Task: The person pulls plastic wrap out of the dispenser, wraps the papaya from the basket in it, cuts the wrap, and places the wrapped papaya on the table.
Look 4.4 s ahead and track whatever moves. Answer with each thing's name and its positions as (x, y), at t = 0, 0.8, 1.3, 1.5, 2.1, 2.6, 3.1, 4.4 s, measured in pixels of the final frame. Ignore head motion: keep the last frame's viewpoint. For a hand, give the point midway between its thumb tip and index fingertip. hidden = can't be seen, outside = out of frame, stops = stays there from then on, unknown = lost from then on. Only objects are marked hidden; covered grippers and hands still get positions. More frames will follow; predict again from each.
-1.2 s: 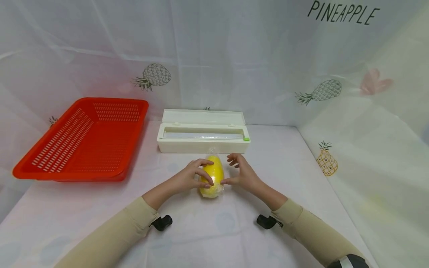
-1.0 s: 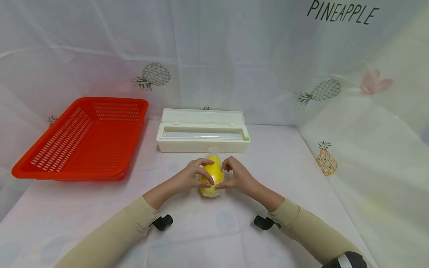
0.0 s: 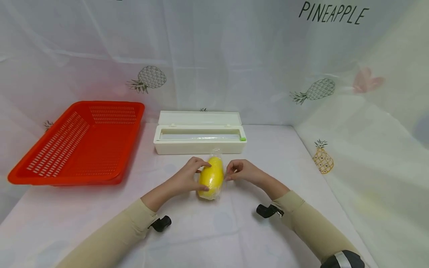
yellow papaya in plastic wrap: (211, 178) (216, 186) (216, 184) (210, 174) (202, 168) (203, 168) (206, 167) (207, 168)
left hand: (211, 180) (205, 179) (210, 180) (205, 175) (203, 172) (205, 169) (208, 168) (210, 168)
right hand: (228, 177) (219, 176) (220, 172) (215, 165) (209, 161) (206, 187) (206, 199) (211, 196)

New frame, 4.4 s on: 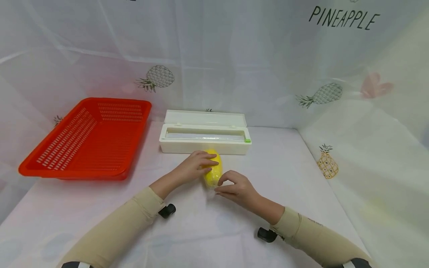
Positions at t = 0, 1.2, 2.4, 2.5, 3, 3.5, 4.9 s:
yellow papaya in plastic wrap: (212, 168) (218, 175) (219, 171) (219, 171) (220, 170) (218, 173) (214, 177)
left hand: (215, 169) (219, 176) (223, 180) (222, 178) (219, 166) (215, 177) (205, 160)
right hand: (216, 196) (225, 181) (225, 169) (226, 168) (226, 164) (224, 172) (220, 176)

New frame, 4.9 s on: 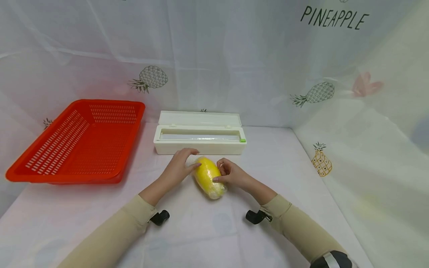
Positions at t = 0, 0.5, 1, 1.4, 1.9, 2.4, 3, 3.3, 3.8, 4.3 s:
yellow papaya in plastic wrap: (209, 178) (208, 177) (208, 181) (203, 181) (202, 168) (203, 166) (202, 164) stops
left hand: (200, 161) (195, 165) (196, 173) (189, 170) (188, 165) (187, 162) (189, 163) stops
right hand: (216, 176) (215, 174) (215, 181) (210, 180) (210, 170) (211, 167) (213, 159) stops

